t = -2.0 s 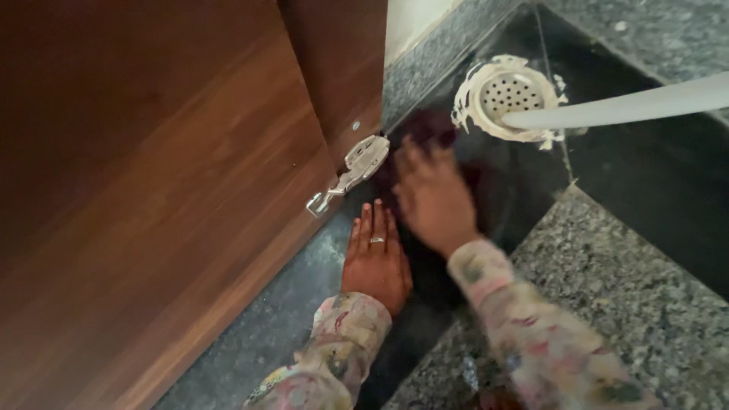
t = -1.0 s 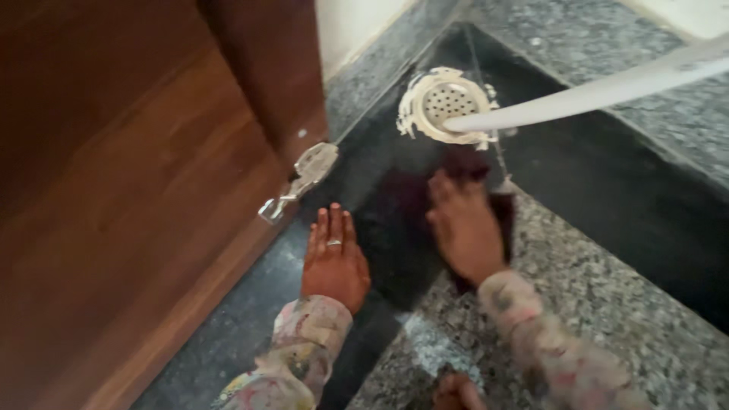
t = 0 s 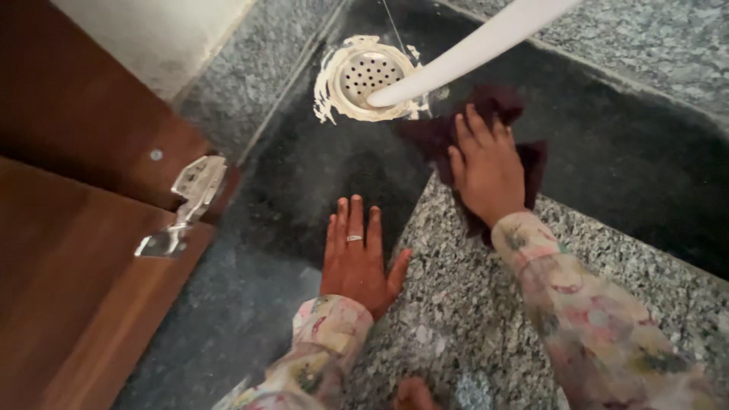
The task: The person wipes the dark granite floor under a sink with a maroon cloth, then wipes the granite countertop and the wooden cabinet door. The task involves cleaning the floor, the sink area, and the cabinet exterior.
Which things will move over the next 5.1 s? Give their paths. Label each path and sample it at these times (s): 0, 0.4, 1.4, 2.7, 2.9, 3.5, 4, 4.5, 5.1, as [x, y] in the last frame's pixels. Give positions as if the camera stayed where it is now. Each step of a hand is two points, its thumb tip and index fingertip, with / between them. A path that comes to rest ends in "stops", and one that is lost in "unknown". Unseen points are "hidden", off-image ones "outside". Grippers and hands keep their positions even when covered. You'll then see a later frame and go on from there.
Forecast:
maroon cloth: [483, 154] [474, 233] [496, 130] [497, 132] [490, 182] [485, 234] [479, 135] [517, 291] [507, 166]
left hand: [406, 251]/[372, 207] [400, 257]/[369, 211] [403, 257]/[368, 209] [407, 259]/[372, 214] [407, 260]/[375, 214] [408, 266]/[401, 222] [400, 268]/[397, 229] [430, 287]/[418, 236] [453, 266]/[419, 213]
right hand: [452, 153]/[460, 120] [438, 230]/[451, 191] [465, 123]/[483, 88] [464, 120]/[484, 90] [458, 171]/[477, 139] [451, 224]/[465, 188] [450, 127]/[467, 98] [481, 276]/[504, 240] [479, 152]/[500, 124]

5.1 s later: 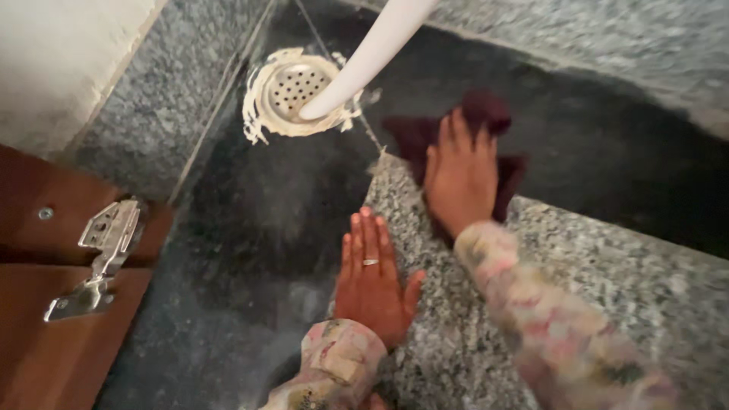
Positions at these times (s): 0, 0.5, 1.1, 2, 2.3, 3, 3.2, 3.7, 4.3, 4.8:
maroon cloth: [461, 159] [471, 138] [485, 279] [491, 148] [508, 282] [490, 133] [490, 130] [549, 361] [559, 189] [581, 147]
left hand: [420, 270]/[377, 221] [426, 264]/[387, 221] [428, 273]/[394, 227] [429, 261]/[392, 216] [435, 278]/[400, 228] [429, 277]/[385, 226] [423, 278]/[382, 229] [476, 279]/[428, 240] [500, 262]/[459, 211] [501, 258]/[459, 211]
right hand: [431, 150]/[447, 118] [440, 133]/[455, 99] [449, 268]/[464, 229] [456, 148]/[473, 113] [468, 270]/[487, 229] [459, 124]/[479, 93] [457, 124]/[480, 92] [500, 338]/[529, 296] [526, 171]/[552, 138] [546, 143]/[574, 107]

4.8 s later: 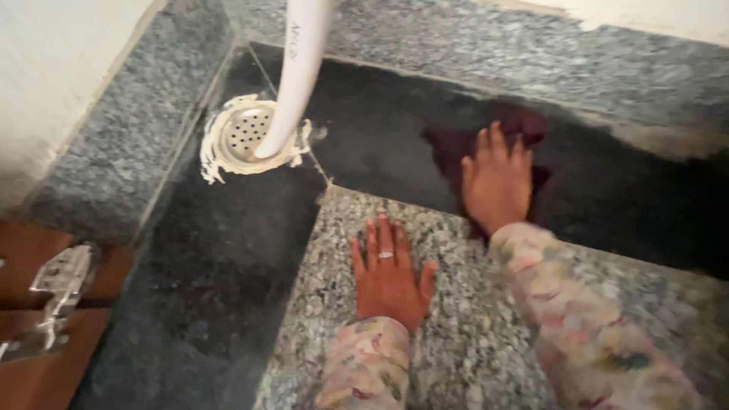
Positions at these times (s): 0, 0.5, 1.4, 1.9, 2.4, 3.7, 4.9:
maroon cloth: [493, 163] [494, 325] [514, 151] [510, 300] [508, 233] [549, 333] [578, 212]
left hand: [432, 261]/[396, 222] [446, 262]/[411, 224] [432, 256]/[399, 218] [438, 261]/[405, 221] [430, 259]/[397, 221] [469, 275]/[449, 241] [491, 286]/[471, 237]
right hand: [466, 161]/[485, 130] [458, 307]/[482, 271] [488, 144]/[510, 117] [476, 280]/[506, 248] [482, 214]/[506, 187] [516, 311]/[545, 280] [544, 199]/[576, 171]

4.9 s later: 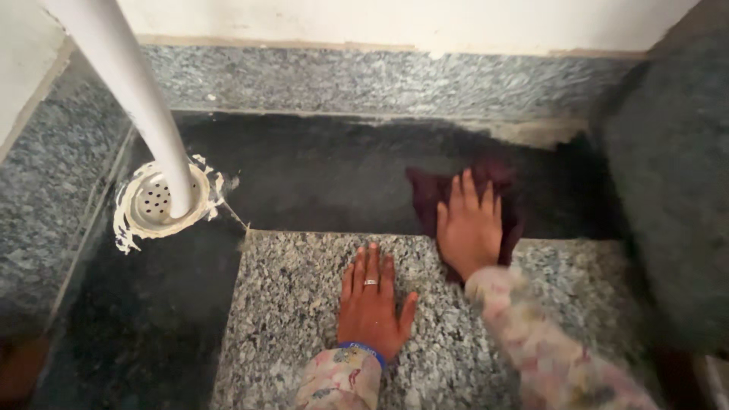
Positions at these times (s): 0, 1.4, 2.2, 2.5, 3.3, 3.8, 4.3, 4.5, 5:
maroon cloth: [468, 211] [447, 167] [462, 320] [445, 240] [453, 215] [469, 330] [449, 221] [451, 187] [466, 210]
right hand: [440, 206]/[457, 178] [422, 163]/[437, 137] [430, 311]/[446, 274] [418, 231]/[434, 202] [426, 211]/[441, 184] [437, 319]/[454, 284] [427, 214]/[440, 187] [426, 180]/[438, 155] [440, 206]/[455, 180]

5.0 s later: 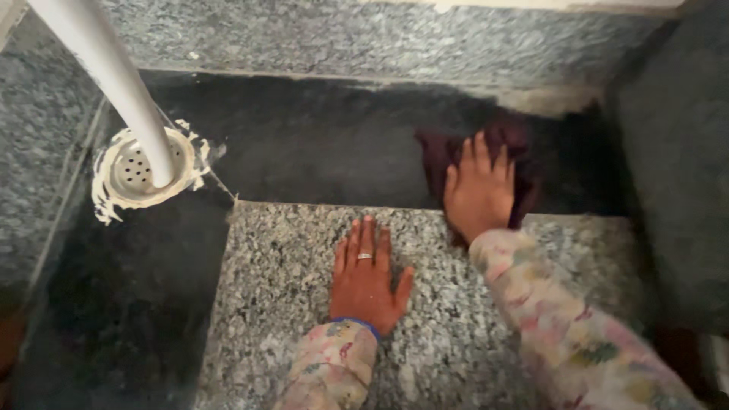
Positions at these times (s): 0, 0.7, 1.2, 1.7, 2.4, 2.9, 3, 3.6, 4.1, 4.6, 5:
maroon cloth: [478, 175] [485, 312] [479, 174] [482, 211] [492, 251] [479, 159] [479, 162] [499, 319] [486, 209] [573, 163] [610, 263]
left hand: [409, 268]/[382, 226] [428, 274]/[406, 232] [419, 270]/[398, 232] [413, 269]/[394, 231] [415, 274]/[396, 233] [410, 269]/[389, 233] [408, 270]/[388, 234] [435, 271]/[414, 229] [462, 237]/[440, 201] [468, 242]/[441, 207] [436, 251]/[410, 214]
right hand: [450, 170]/[469, 141] [448, 305]/[467, 263] [451, 166]/[470, 135] [454, 203]/[474, 172] [461, 238]/[481, 205] [453, 151]/[465, 125] [452, 160]/[465, 133] [468, 308]/[490, 271] [460, 197]/[478, 167] [550, 157]/[570, 131] [577, 252]/[615, 228]

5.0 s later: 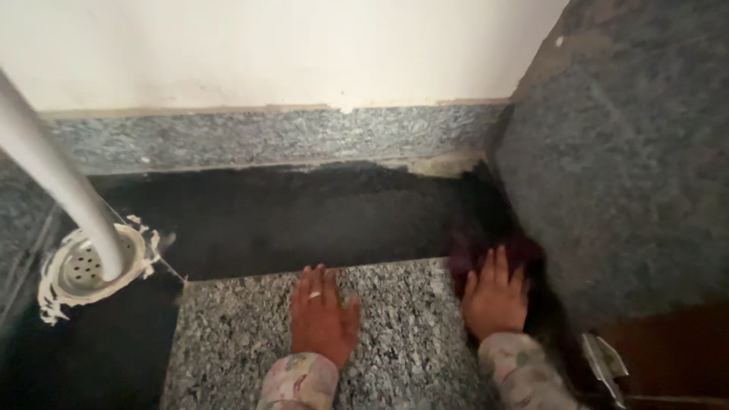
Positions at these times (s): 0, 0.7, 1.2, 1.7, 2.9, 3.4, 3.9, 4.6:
maroon cloth: [496, 279] [411, 246] [421, 240] [524, 323] [480, 227] [506, 317] [495, 260] [413, 209]
left hand: [354, 296]/[329, 269] [341, 319]/[312, 284] [349, 318]/[320, 289] [353, 320]/[325, 290] [339, 321]/[313, 288] [347, 326]/[321, 293] [346, 317]/[320, 286] [347, 312]/[321, 282]
right hand: [471, 275]/[491, 250] [389, 241]/[401, 216] [398, 238]/[413, 213] [505, 319]/[517, 294] [463, 227]/[471, 204] [484, 309]/[504, 286] [475, 256]/[486, 232] [396, 212]/[407, 189]

